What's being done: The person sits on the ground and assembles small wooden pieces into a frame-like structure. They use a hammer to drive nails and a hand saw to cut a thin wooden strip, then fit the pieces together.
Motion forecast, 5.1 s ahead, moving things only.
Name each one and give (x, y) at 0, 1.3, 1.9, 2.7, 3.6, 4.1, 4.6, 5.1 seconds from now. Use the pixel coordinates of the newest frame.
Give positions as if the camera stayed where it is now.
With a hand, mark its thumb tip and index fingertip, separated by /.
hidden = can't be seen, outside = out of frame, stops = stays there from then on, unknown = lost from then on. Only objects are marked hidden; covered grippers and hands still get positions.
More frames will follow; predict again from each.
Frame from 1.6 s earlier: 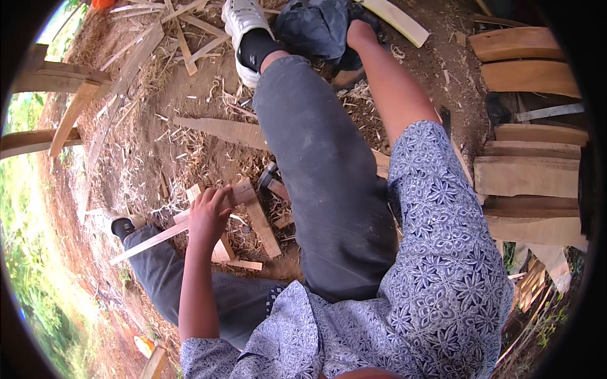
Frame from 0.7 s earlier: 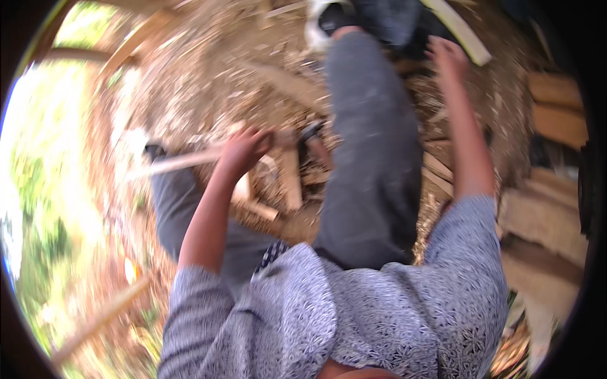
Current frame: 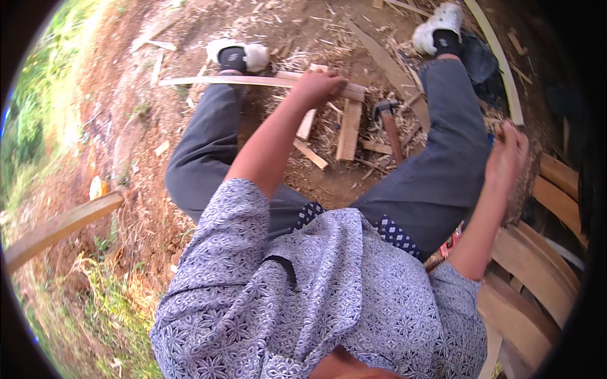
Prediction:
claw hammer with wooden handle: (392, 131) (392, 131) (392, 131) (392, 131) (392, 131) (392, 131) (385, 121) (421, 133)
left hand: (338, 95)/(343, 81) (333, 95)/(340, 81) (348, 91)/(350, 77) (358, 92)/(354, 88) (351, 88)/(347, 85) (353, 91)/(349, 87) stops
right hand: (507, 124)/(509, 123) (356, 94)/(359, 92) (358, 94)/(360, 89) (382, 90)/(380, 84) (439, 216)/(447, 212) (422, 196)/(426, 191) (418, 175)/(421, 171) (451, 178)/(451, 175)

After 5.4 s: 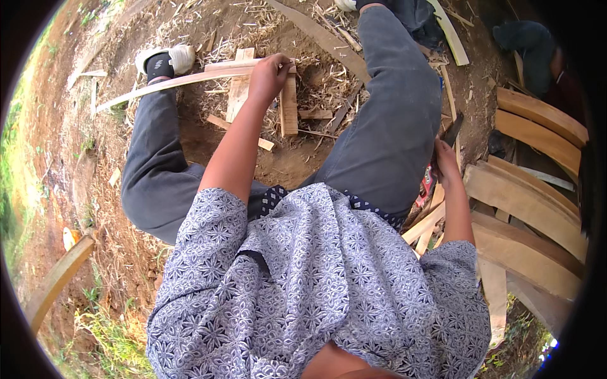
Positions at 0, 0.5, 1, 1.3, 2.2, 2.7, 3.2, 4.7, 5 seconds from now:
claw hammer with wooden handle: (399, 93) (490, 115) (316, 94) (317, 96) (314, 99) (314, 95) (314, 97) (319, 105) (316, 103)
left hand: (290, 65)/(286, 63) (288, 67)/(286, 65) (287, 68)/(284, 66) (288, 68)/(286, 66) (286, 70)/(283, 64) (286, 69)/(284, 67) (287, 70)/(284, 67) (280, 77)/(268, 59) (279, 76)/(267, 65)
right hand: (435, 133)/(428, 141) (479, 101)/(478, 84) (314, 104)/(313, 98) (316, 106)/(317, 96) (312, 111)/(315, 97) (311, 110)/(314, 94) (312, 109)/(314, 95) (312, 115)/(312, 106) (310, 116)/(310, 108)

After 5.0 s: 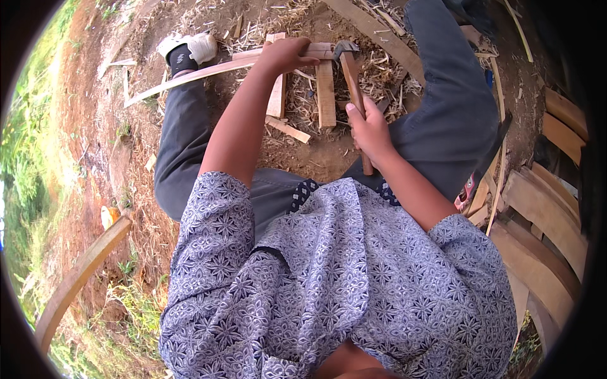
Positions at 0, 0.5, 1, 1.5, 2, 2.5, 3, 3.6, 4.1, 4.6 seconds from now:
claw hammer with wooden handle: (356, 93) (353, 92) (354, 93) (354, 93) (354, 93) (354, 93) (354, 93) (354, 92) (356, 89) (362, 79)
left hand: (316, 61)/(303, 49) (309, 53)/(291, 41) (250, 60)/(238, 59) (250, 59)/(242, 62) (251, 57)/(243, 58) (255, 59)/(242, 57) (275, 62)/(268, 49) (271, 51)/(267, 49) stops
right hand: (348, 107)/(350, 98) (348, 103)/(353, 93) (349, 106)/(352, 96) (349, 106)/(352, 97) (348, 106)/(352, 96) (348, 105)/(352, 96) (348, 105)/(352, 97) (349, 104)/(351, 95) (350, 101)/(352, 86) (356, 97)/(360, 81)

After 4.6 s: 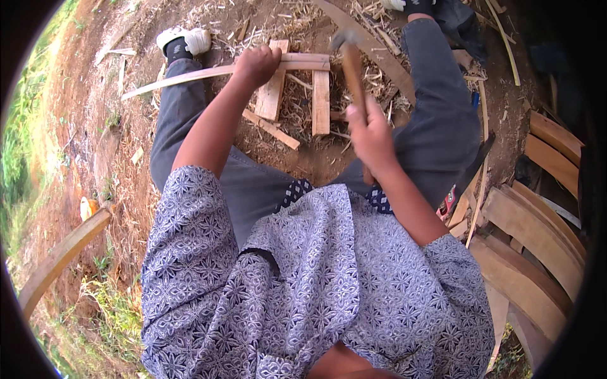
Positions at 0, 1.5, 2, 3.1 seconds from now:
claw hammer with wooden handle: (357, 91) (349, 102) (390, 72) (372, 66)
right hand: (350, 107)/(354, 93) (344, 111)/(345, 103) (362, 96)/(359, 91) (352, 87)/(356, 93)

